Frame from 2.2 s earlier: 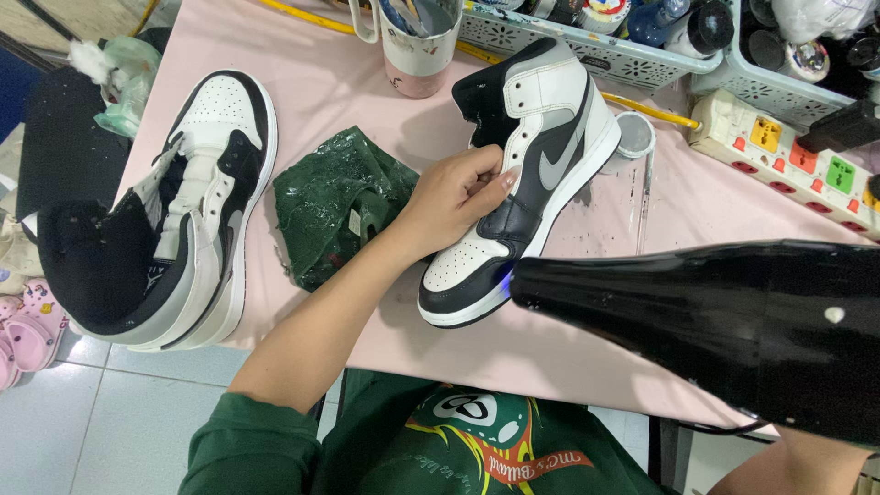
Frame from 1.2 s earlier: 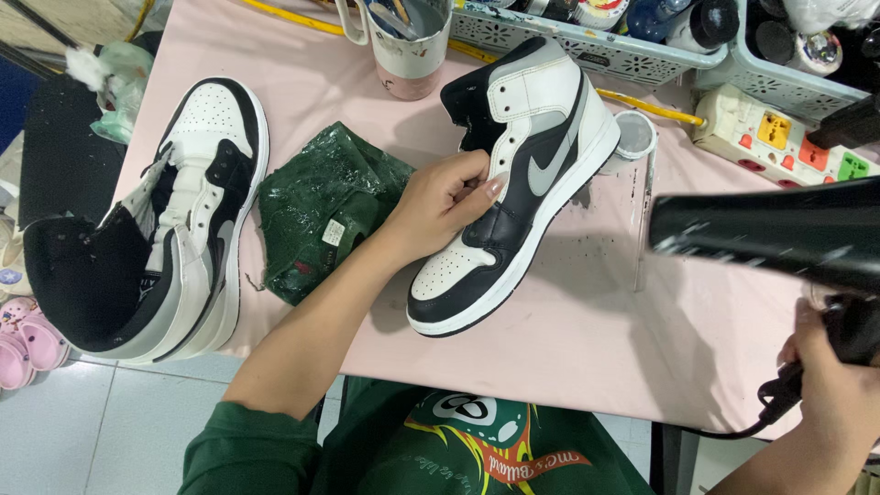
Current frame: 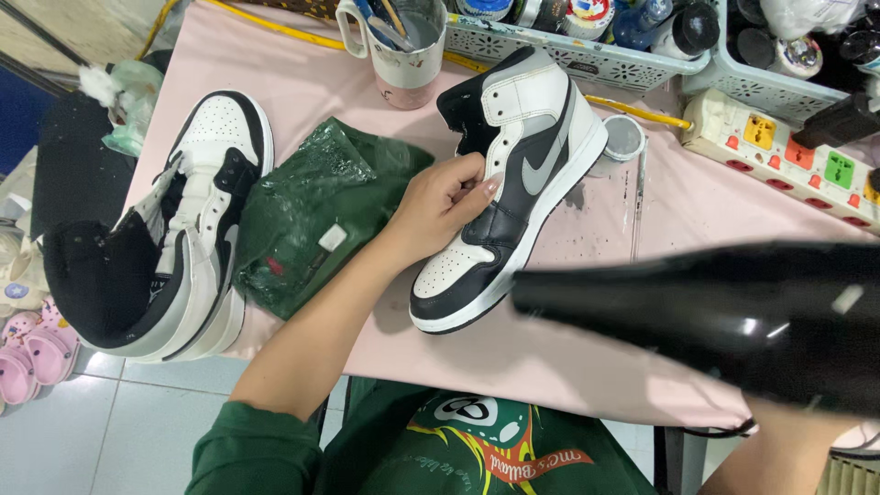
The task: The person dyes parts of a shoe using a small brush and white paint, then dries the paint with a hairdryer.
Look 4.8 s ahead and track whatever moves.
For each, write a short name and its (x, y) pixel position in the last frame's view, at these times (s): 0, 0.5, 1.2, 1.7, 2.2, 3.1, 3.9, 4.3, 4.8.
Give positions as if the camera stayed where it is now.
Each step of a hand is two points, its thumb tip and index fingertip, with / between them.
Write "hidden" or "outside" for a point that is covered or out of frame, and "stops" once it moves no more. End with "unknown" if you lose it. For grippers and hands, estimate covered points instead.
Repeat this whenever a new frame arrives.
black, white and grey high-top sneaker: (516, 193) (495, 190) (495, 189) (480, 190) (442, 132) (481, 202) (520, 192) stops
black hairdryer: (749, 319) (838, 227) (801, 230) stops
thin paintbrush: (638, 203) (638, 203) (626, 218) (679, 204) (709, 198) (654, 165) (849, 296) (854, 311) (701, 237)
small open jar of grey paint: (619, 142) (619, 142) (619, 142) (619, 142) (619, 142) (608, 147) (675, 265) (684, 284) (621, 234)
left hand: (496, 185)/(469, 192) (479, 171)/(465, 187) (475, 166)/(469, 182) (462, 161)/(462, 176) (399, 106)/(409, 101) (464, 177)/(454, 197) (568, 253)/(619, 189) (603, 286)/(723, 230) (651, 47)/outside
right hand: (761, 320)/(789, 317) (797, 298)/(852, 299) (618, 241)/(644, 203) (661, 208)/(660, 189) (696, 195)/(711, 165) (568, 175)/(632, 142) (622, 289)/(729, 289) (632, 304)/(729, 299) (605, 267)/(649, 200)

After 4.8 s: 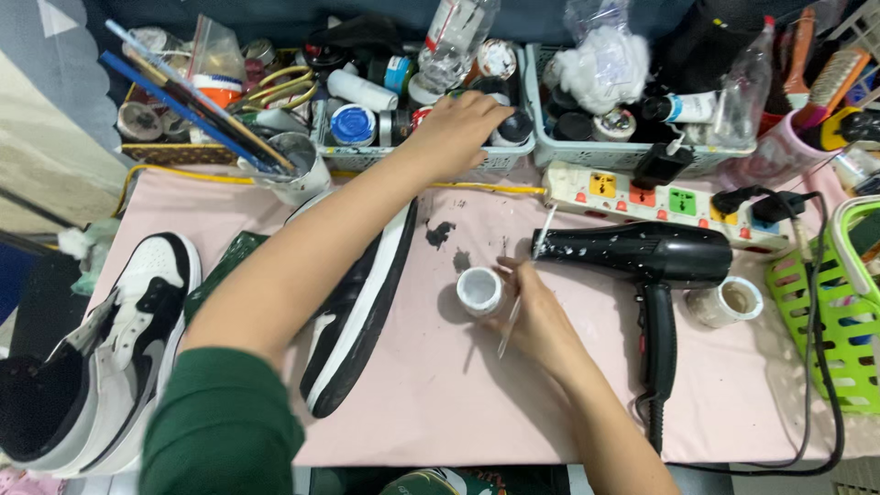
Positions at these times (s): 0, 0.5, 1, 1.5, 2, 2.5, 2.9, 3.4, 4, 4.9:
thin paintbrush: (525, 282) (542, 275) (561, 272) (566, 269) (594, 269) (622, 276) (604, 234) (531, 299) (527, 278) (534, 292)
white paint jar with blue label: hidden hidden hidden hidden hidden (575, 112) (529, 254) (469, 291) (472, 302) (490, 326)
black jar lid: (573, 125) (573, 125) (573, 125) (573, 125) (580, 117) (588, 107) (553, 248) (484, 286) (495, 292) (508, 327)
white bottle with black cap: (513, 128) (504, 131) (544, 109) (515, 124) (510, 134) stops
left hand: (480, 150)/(509, 109) (483, 148)/(512, 115) (543, 94)/(527, 103) (500, 149)/(507, 94) (588, 138)/(552, 128) (587, 132)/(566, 105) (537, 274)/(554, 204) (468, 323)/(456, 265) (466, 335)/(454, 284) (475, 375)/(470, 339)
right hand: (480, 322)/(501, 260) (488, 302)/(529, 283) (502, 284)/(546, 281) (511, 274)/(550, 278) (546, 262)/(575, 275) (583, 254)/(605, 269) (552, 258)/(579, 261) (492, 288)/(509, 253) (496, 280)/(503, 271) (519, 323)/(508, 282)

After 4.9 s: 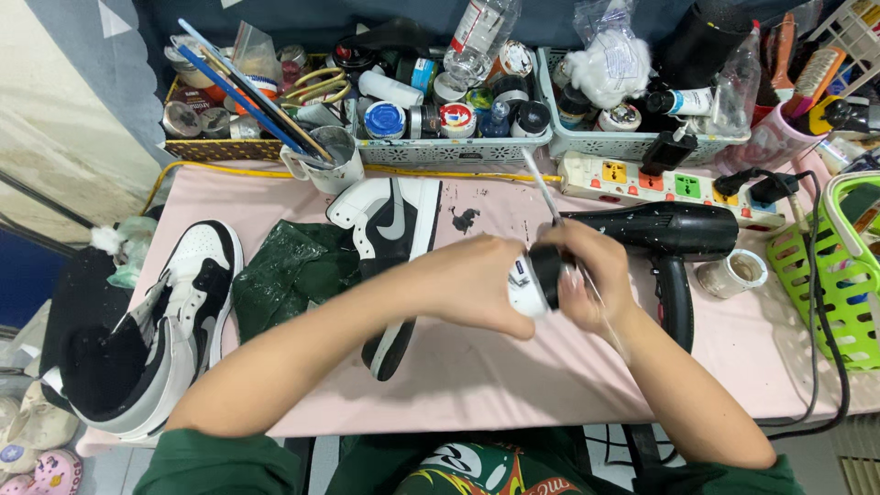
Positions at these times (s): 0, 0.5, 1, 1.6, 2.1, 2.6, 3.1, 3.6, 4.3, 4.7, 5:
thin paintbrush: (571, 247) (671, 245) (667, 277) (645, 288) (727, 315) (693, 323) (663, 296) (698, 268) (693, 259) (641, 232) (548, 218)
white paint jar with blue label: (524, 286) (482, 298) (508, 276) (526, 206) (557, 218) (574, 234) (573, 239) (562, 226) (520, 203) stops
black jar lid: (550, 276) (573, 265) (604, 292) (595, 295) (596, 307) stops
left hand: (513, 331)/(503, 301) (464, 309)/(490, 337) (491, 318)/(523, 252) (510, 232)/(535, 185) (547, 242)/(580, 204) (552, 254)/(597, 218) (551, 259)/(597, 222) (538, 250)/(574, 205) (492, 219)/(527, 140) (383, 212)/(370, 192) (381, 248)/(357, 216)
right hand: (560, 274)/(542, 243) (571, 296)/(579, 262) (592, 326)/(639, 251) (588, 322)/(621, 267) (726, 302)/(729, 295) (673, 297)/(679, 298) (635, 268)/(644, 271) (721, 254)/(696, 270) (729, 248)/(697, 259) (664, 231)/(668, 243) (554, 206)/(563, 214)

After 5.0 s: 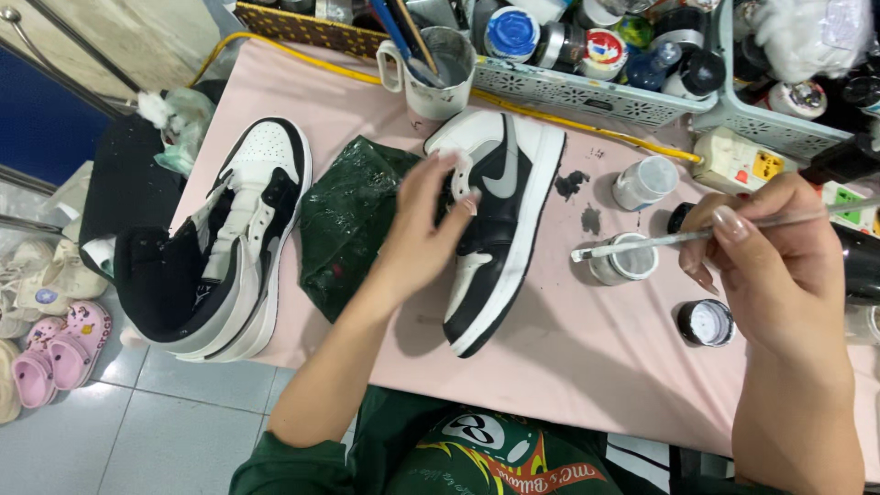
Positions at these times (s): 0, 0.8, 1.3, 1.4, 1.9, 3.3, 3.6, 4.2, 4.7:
black, white and grey high-top sneaker: (495, 227) (502, 223) (506, 221) stops
thin paintbrush: (722, 228) (664, 205) (664, 201) (663, 221) (663, 235) (660, 260) (662, 260) (664, 247) (660, 249)
left hand: (473, 202)/(452, 157) (498, 232)/(474, 174) (498, 233)/(474, 174) (497, 234)/(475, 174) (500, 233)/(478, 173) (501, 234)/(477, 171) stops
right hand: (739, 216)/(748, 230) (620, 221)/(637, 217) (623, 212)/(640, 213) (618, 231)/(638, 229) (607, 249)/(622, 255) (613, 255)/(626, 264) (618, 258)/(635, 265) (647, 231)/(667, 236) (615, 241)/(634, 248)

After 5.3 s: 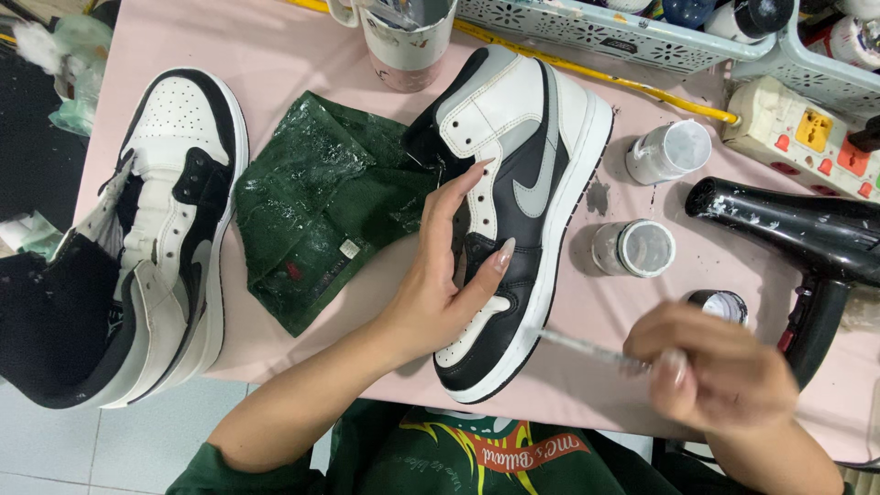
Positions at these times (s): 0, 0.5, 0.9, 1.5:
thin paintbrush: (687, 374) (710, 358) (718, 293) (722, 272)
right hand: (673, 356)/(702, 359) (668, 320)/(688, 350) (681, 273)/(703, 279) (665, 248)/(689, 253)

